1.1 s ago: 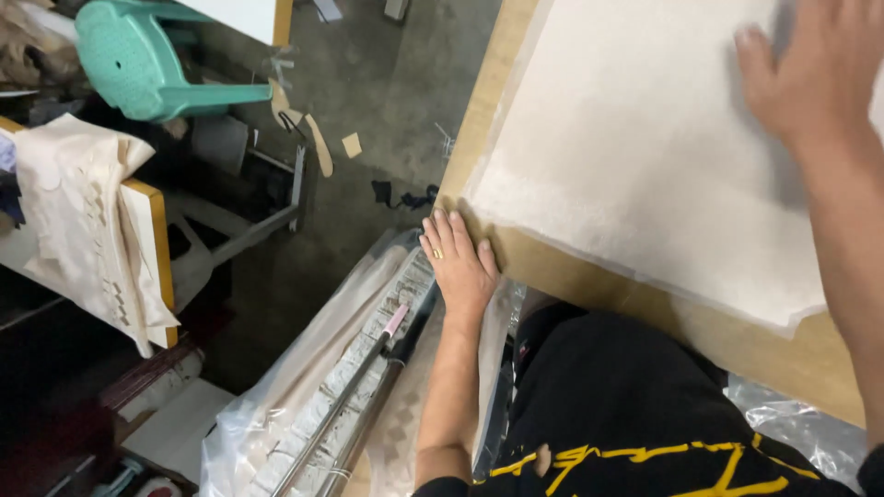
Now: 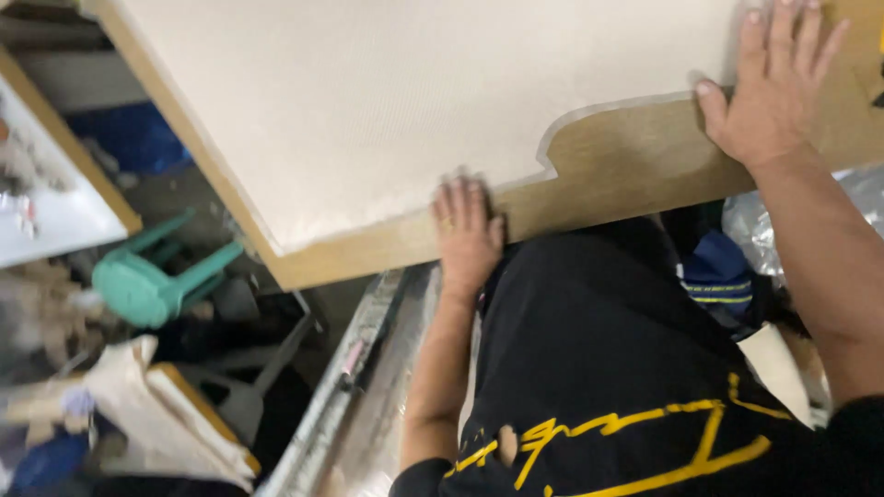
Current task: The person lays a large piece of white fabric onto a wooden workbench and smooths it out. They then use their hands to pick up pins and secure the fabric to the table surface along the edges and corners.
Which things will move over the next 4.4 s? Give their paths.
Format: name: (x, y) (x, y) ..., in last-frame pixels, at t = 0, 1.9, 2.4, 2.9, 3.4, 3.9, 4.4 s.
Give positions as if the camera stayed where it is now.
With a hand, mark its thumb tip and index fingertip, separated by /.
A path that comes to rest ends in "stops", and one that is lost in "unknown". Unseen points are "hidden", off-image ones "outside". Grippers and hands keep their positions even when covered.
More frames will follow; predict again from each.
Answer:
left hand: (498, 220)/(472, 184) (583, 187)/(548, 152) (585, 186)/(553, 152) (584, 179)/(551, 143) (550, 206)/(506, 189) (499, 215)/(477, 186) (497, 201)/(474, 173)

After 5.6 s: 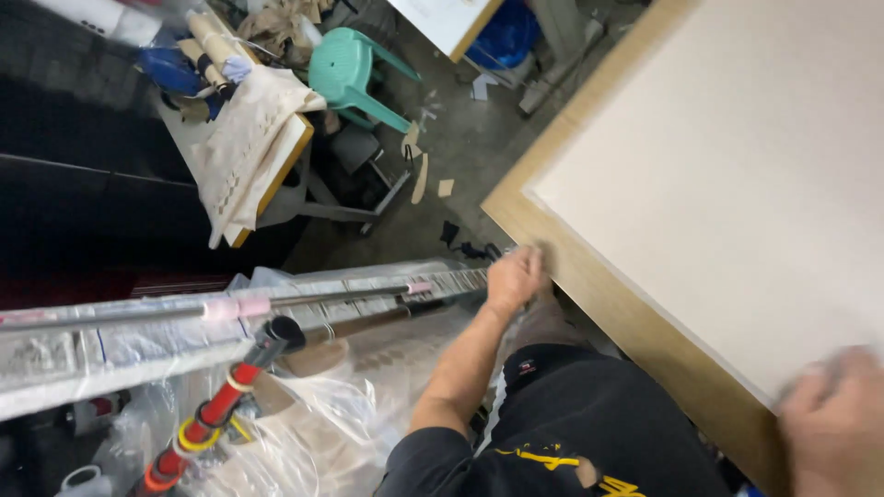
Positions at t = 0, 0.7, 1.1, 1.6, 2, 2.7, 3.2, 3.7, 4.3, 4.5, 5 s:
straight pin: hidden hidden hidden hidden hidden outside (864, 452) (631, 290) (572, 225) (555, 205) (517, 163)
straight pin: hidden hidden hidden hidden hidden outside (855, 449) (638, 293) (633, 208) (628, 191) (628, 191)
left hand: (536, 253)/(535, 266) (481, 204)/(478, 211) (528, 271)/(512, 268) (701, 424)/(687, 412) (773, 454)/(737, 430) outside (860, 455)/(855, 454) (627, 282)/(619, 280) (509, 162)/(508, 161) (511, 166)/(509, 166) (507, 170)/(511, 166)

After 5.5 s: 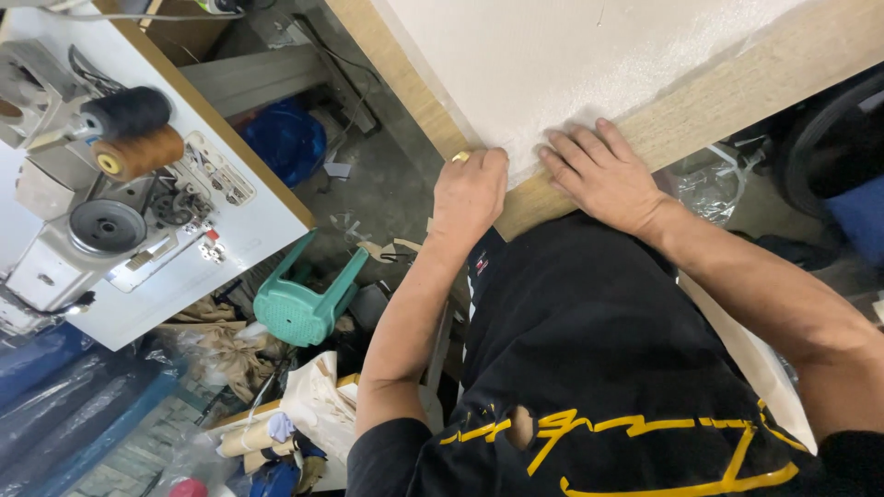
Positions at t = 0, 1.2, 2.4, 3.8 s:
straight pin: (599, 17) (599, 17) (611, 3) (594, 96)
left hand: (502, 164)/(496, 164) (511, 155)/(510, 150) (602, 17)/(599, 32) (599, 97)/(591, 100)
right hand: (546, 177)/(539, 149) (539, 163)/(542, 131) (608, 132)/(621, 95) (621, 117)/(636, 79)

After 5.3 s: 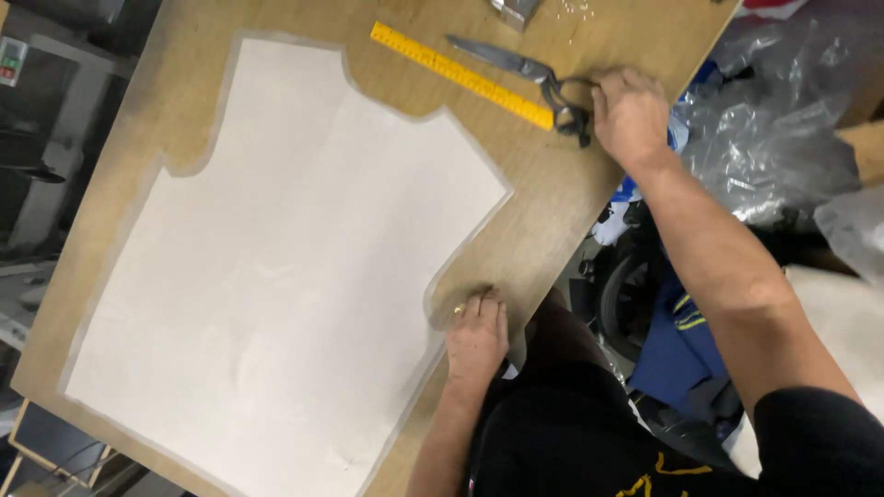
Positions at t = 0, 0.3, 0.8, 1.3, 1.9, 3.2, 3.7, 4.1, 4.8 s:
small bunch of pins: (576, 8) (576, 8) (573, 6) (530, 72) (325, 266) hidden hidden hidden hidden
straight pin: hidden hidden hidden hidden hidden (343, 473) (343, 456) (360, 438) (365, 433)
left hand: (499, 306)/(495, 294) (516, 278)/(511, 267) (517, 277)/(509, 268) (509, 293)/(500, 278) (403, 407)/(398, 394) (357, 487)/(355, 475) (348, 467)/(347, 461) (356, 450)/(357, 452) (358, 448)/(359, 449)
right hand: (595, 94)/(596, 84) (558, 26)/outside (573, 18)/(590, 10) (528, 81)/(531, 84) (334, 259)/(340, 263) (349, 485)/(343, 481) (377, 453)/(365, 440) (379, 446)/(366, 429) (379, 443)/(369, 428)

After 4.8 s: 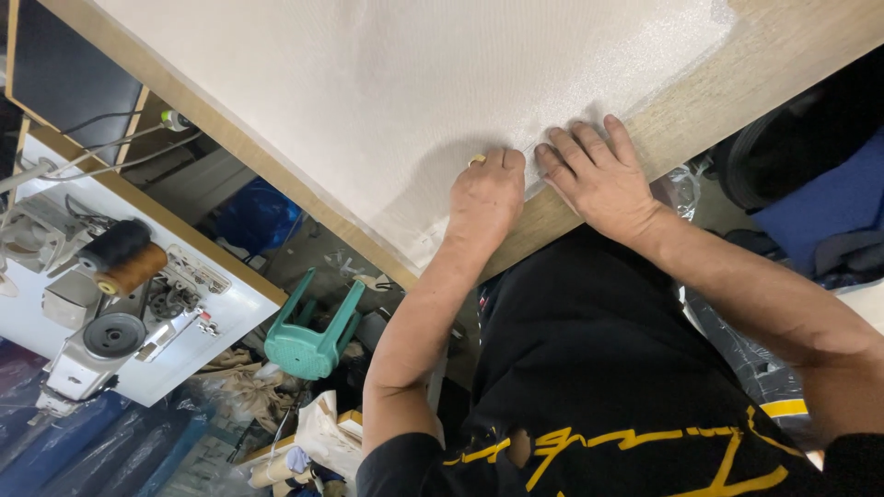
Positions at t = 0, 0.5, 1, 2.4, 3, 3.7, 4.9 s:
straight pin: (525, 155) (523, 156) (525, 158) hidden hidden hidden (569, 137)
straight pin: hidden hidden hidden outside (578, 66) (588, 97) hidden
left hand: (510, 172)/(510, 174) (508, 173)/(507, 176) (515, 167)/(513, 167) outside (574, 76)/(570, 79) (577, 106)/(573, 110) outside
right hand: (542, 173)/(539, 148) (545, 171)/(543, 149) (547, 169)/(543, 146) (570, 168)/(548, 147) (602, 130)/(614, 87) (605, 123)/(617, 84) (615, 122)/(621, 82)

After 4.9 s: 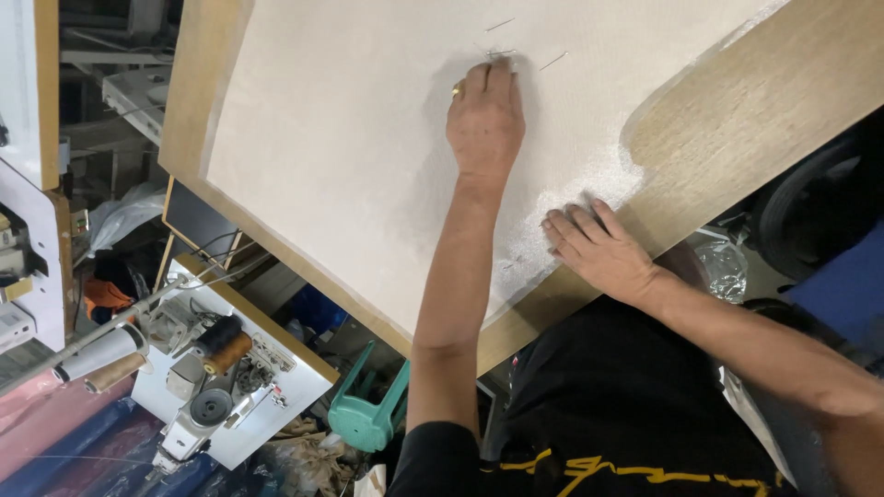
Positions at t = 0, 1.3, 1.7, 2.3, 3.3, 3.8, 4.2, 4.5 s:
straight pin: (497, 57) (580, 245) (553, 219) (571, 194) (578, 190) hidden hidden hidden
straight pin: hidden hidden hidden hidden hidden (492, 65) (495, 53) (500, 24)
left hand: (509, 74)/(504, 62) (579, 254)/(575, 247) (553, 227)/(548, 226) (562, 208)/(559, 208) (572, 201)/(569, 198) (509, 139)/(505, 129) (496, 60)/(486, 61) (487, 43)/(491, 63)
right hand: (549, 247)/(545, 220) (585, 263)/(583, 260) (616, 208)/(618, 196) (593, 213)/(592, 184) (594, 208)/(589, 182) (594, 216)/(584, 189) (595, 216)/(589, 188) (603, 213)/(594, 182)

